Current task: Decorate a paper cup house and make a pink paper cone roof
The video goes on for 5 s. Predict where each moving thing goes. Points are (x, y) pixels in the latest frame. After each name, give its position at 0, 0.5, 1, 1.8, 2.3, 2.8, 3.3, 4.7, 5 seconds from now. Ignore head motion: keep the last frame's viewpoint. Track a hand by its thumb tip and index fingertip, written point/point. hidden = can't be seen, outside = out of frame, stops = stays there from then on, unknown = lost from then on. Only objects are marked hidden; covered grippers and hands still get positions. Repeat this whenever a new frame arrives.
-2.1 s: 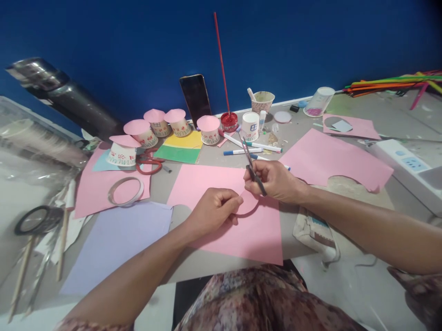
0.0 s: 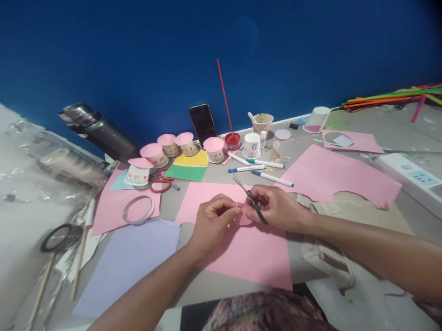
black-handled scissors: (251, 200) (264, 177) (257, 178) (257, 178) (253, 205) (266, 182) (261, 183) (238, 209) (240, 210)
pink paper circle: (242, 211) (244, 205) (245, 206) (242, 204) (240, 212) (239, 202) (244, 201) (214, 193) (214, 192)
left hand: (240, 209)/(237, 213) (233, 213)/(244, 213) (234, 216)/(247, 215) (246, 212)/(242, 227) (235, 209)/(240, 217) (230, 214)/(243, 208) (232, 213)/(238, 199) (225, 190)/(224, 197) (223, 191)/(224, 199)
right hand: (247, 215)/(255, 209) (252, 199)/(253, 189) (248, 200)/(253, 196) (248, 202)/(252, 194) (255, 213)/(257, 210) (252, 201)/(253, 192) (248, 210)/(257, 202) (232, 217)/(243, 231) (232, 218)/(245, 232)

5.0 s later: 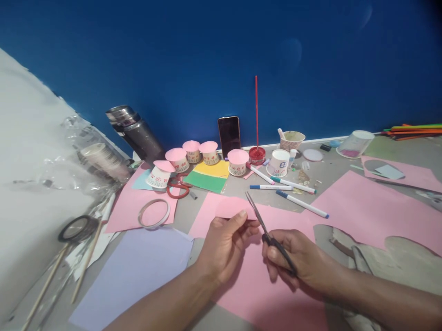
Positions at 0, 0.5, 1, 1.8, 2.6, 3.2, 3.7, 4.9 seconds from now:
black-handled scissors: (267, 235) (267, 236) (267, 236) (268, 237) (279, 227) (288, 229) (292, 203) (289, 212)
pink paper circle: (241, 210) (241, 210) (240, 209) (240, 210) (247, 219) (266, 226) (273, 225) (265, 210)
left hand: (253, 211)/(251, 219) (253, 212)/(252, 219) (253, 212)/(253, 219) (253, 214)/(252, 221) (260, 223)/(256, 234) (264, 229)/(270, 230) (262, 244)/(272, 238) (264, 220)/(264, 224)
right hand: (262, 246)/(271, 264) (257, 252)/(271, 264) (261, 254)/(272, 264) (262, 258)/(272, 267) (266, 245)/(274, 247) (280, 232)/(285, 232) (278, 221)/(284, 223) (276, 240)/(277, 226)

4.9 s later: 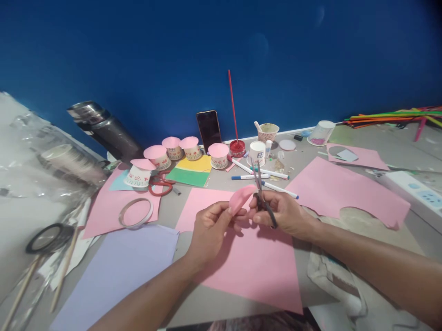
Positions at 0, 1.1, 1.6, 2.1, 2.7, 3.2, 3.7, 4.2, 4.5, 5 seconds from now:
black-handled scissors: (261, 196) (238, 212) (258, 217) (248, 206) stops
pink paper circle: (242, 197) (262, 235) (240, 208) (237, 211) (253, 206) (252, 208) (243, 228) (249, 207) (249, 218) (252, 218)
left hand: (240, 206)/(241, 210) (252, 225)/(251, 222) (235, 209)/(231, 213) (232, 213)/(228, 205) (241, 223)/(235, 194) (242, 215)/(237, 201) (244, 227)/(241, 228) (248, 228)/(240, 215) (246, 222)/(240, 229) (241, 217)/(234, 222)
right hand: (250, 221)/(253, 210) (259, 236)/(257, 235) (257, 210)/(258, 216) (260, 199)/(257, 205) (255, 207)/(260, 210) (252, 212)/(255, 215) (267, 227)/(240, 208) (257, 215)/(256, 223) (251, 225)/(252, 222) (250, 234)/(257, 224)

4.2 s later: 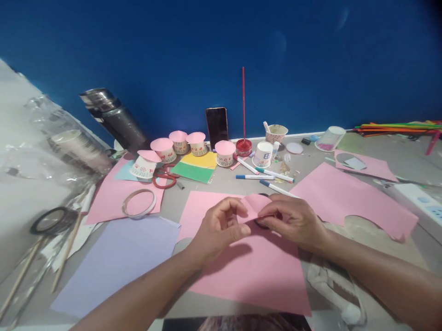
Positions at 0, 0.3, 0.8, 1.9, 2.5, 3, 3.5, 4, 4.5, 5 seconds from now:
pink paper circle: (253, 206) (253, 217) (255, 217) (252, 215) (253, 209) (251, 211) stops
left hand: (253, 226)/(244, 213) (250, 221)/(243, 227) (245, 215)/(238, 220) (248, 215)/(235, 212) (254, 217)/(245, 209) (255, 217)/(249, 218) (256, 217)/(251, 220) (258, 219)/(252, 223) (258, 217)/(250, 226) (258, 218)/(252, 227)
right hand: (261, 214)/(259, 222) (255, 224)/(255, 221) (253, 232)/(260, 223) (259, 220)/(257, 216) (260, 206)/(268, 217) (258, 209)/(268, 219) (258, 209)/(269, 220) (257, 210)/(271, 220) stops

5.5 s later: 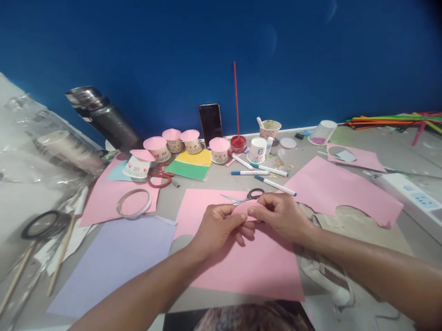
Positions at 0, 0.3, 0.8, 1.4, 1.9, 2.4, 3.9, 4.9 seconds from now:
right hand: (250, 209)/(266, 218) (249, 214)/(263, 223) (250, 215)/(263, 226) (249, 216)/(265, 228) (250, 222)/(264, 232) (247, 221)/(258, 232) (250, 220)/(268, 229) (254, 213)/(270, 224)

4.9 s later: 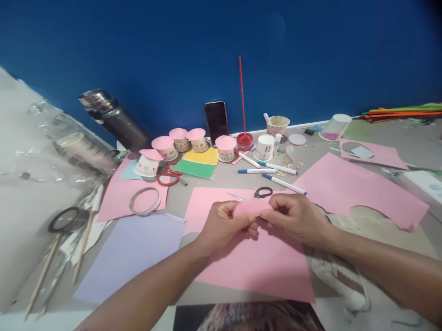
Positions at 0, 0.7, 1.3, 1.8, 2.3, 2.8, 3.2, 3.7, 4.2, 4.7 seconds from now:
pink paper circle: (252, 208) (252, 203) (249, 205) (248, 213) (251, 219) (246, 208) (245, 215) (248, 225) (240, 215) (232, 202)
left hand: (262, 217)/(254, 224) (254, 210)/(242, 219) (255, 212)/(249, 212) (257, 219)/(255, 217) (247, 217)/(254, 214) (256, 213)/(255, 212) (244, 203)/(235, 218) (250, 212)/(239, 226) (240, 200)/(230, 216) (229, 190)/(225, 202)
right hand: (262, 212)/(279, 224) (257, 212)/(271, 221) (261, 212)/(276, 224) (261, 217)/(268, 225) (272, 207)/(266, 213) (258, 221)/(260, 222) (262, 211)/(262, 211) (254, 222)/(272, 227) (265, 204)/(263, 204) (265, 197)/(263, 201)

